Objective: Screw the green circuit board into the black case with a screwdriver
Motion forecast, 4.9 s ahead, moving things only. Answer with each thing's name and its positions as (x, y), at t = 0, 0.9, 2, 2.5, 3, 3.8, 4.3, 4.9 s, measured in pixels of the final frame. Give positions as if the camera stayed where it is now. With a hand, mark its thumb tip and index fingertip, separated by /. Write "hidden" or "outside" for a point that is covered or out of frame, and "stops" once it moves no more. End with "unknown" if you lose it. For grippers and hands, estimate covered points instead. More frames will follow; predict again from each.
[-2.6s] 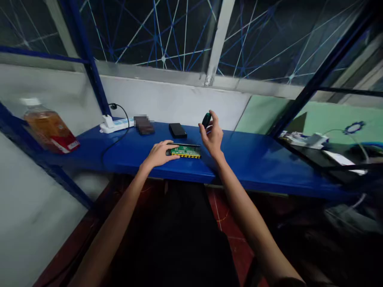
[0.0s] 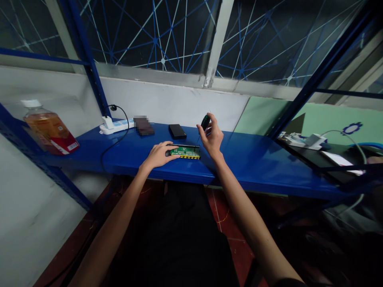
green and black screwdriver: (205, 126) (196, 130) (195, 130) (191, 131) (191, 131) (191, 131) (189, 122) (186, 123)
left hand: (180, 155)/(179, 148) (182, 164)/(182, 142) (179, 151)/(175, 141) (171, 146)/(173, 145) (171, 145)/(173, 146) (172, 146)/(173, 146) (180, 157)/(175, 148) (180, 157)/(176, 147)
right hand: (200, 126)/(206, 113) (193, 129)/(203, 117) (196, 124)/(208, 116) (193, 126)/(204, 118) (192, 126)/(203, 119) (192, 127)/(202, 119) (188, 117)/(196, 107) (182, 121)/(188, 109)

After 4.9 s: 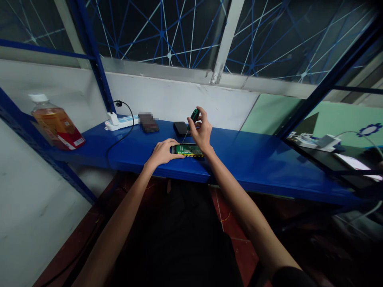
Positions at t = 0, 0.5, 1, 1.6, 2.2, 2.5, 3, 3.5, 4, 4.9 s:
green and black screwdriver: (192, 120) (190, 120) (183, 121) (185, 120) (185, 120) (186, 119) (187, 121) stops
right hand: (189, 119)/(195, 106) (188, 120)/(193, 105) (179, 119)/(185, 102) (182, 123)/(191, 101) (181, 123)/(191, 103) (185, 122)/(192, 102) (183, 123)/(194, 103) (185, 123)/(192, 104) (185, 123)/(194, 104) (184, 123)/(195, 104)

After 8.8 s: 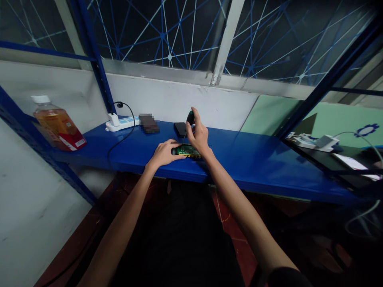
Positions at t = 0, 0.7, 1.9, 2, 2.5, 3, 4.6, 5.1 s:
green and black screwdriver: (190, 120) (190, 123) (192, 123) (192, 123) (206, 121) (230, 135) hidden (238, 151)
green circuit board in black case base: (187, 151) (188, 151) (188, 151) (188, 151) (190, 151) (190, 151) (199, 127) (210, 126)
black case cover: (180, 129) (180, 129) (180, 129) (180, 129) (180, 129) (180, 129) hidden (190, 133)
left hand: (185, 156)/(183, 146) (185, 156)/(183, 145) (186, 156)/(183, 145) (186, 156)/(183, 145) (185, 156)/(183, 144) (185, 156)/(184, 147) (194, 115)/(201, 122) (194, 127)/(183, 125)
right hand: (188, 124)/(192, 107) (186, 124)/(192, 107) (190, 123)/(194, 109) (189, 123)/(194, 109) (202, 119)/(212, 103) (227, 135)/(230, 130) (204, 122)/(208, 132) (214, 123)/(215, 134)

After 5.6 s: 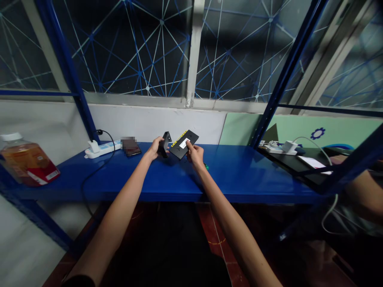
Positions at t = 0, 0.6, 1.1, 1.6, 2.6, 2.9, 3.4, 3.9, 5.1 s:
green circuit board in black case base: (184, 144) (174, 153) (174, 153) (174, 153) (173, 154) (172, 153) (173, 149) (176, 149) (171, 158)
black case cover: (165, 145) (164, 163) (166, 164) (165, 165) (168, 167) (168, 167) (168, 155) (177, 150) (170, 166)
left hand: (164, 139)/(167, 144) (169, 147)/(173, 149) (171, 147)/(174, 150) (171, 148)/(175, 149) (174, 148)/(176, 148) (177, 155)/(176, 149) (176, 158)/(175, 146) (177, 159)/(175, 156) (178, 162)/(177, 150)
right hand: (186, 139)/(190, 150) (177, 147)/(184, 156) (176, 147)/(184, 155) (176, 147)/(184, 156) (174, 148)/(181, 159) (175, 151)/(181, 162) (175, 149)/(180, 157) (172, 150)/(179, 149) (181, 147)/(185, 152)

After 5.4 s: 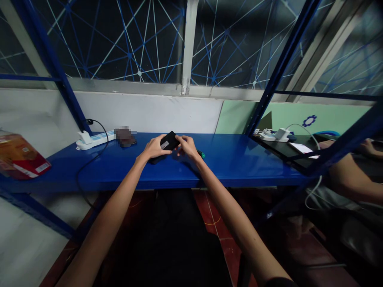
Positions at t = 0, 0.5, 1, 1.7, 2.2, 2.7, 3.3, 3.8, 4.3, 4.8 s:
green and black screwdriver: (201, 153) (199, 151) (200, 141) (199, 153) stops
green circuit board in black case base: (165, 145) (161, 152) stops
left hand: (171, 152)/(169, 136) (162, 160)/(168, 147) (159, 157)/(171, 148) (161, 154)/(172, 147) (173, 152)/(174, 149) (176, 151)/(176, 152) (177, 152)/(177, 153) (176, 151)/(177, 153) (176, 155)/(175, 144) (177, 156)/(175, 147)
right hand: (176, 135)/(179, 142) (195, 153)/(201, 153) (202, 145)/(202, 143) (197, 150)/(203, 155) (195, 148)/(200, 155) (193, 150)/(197, 155) (192, 151)/(197, 155) (193, 151)/(197, 155) (195, 149)/(200, 155) (194, 150)/(200, 155)

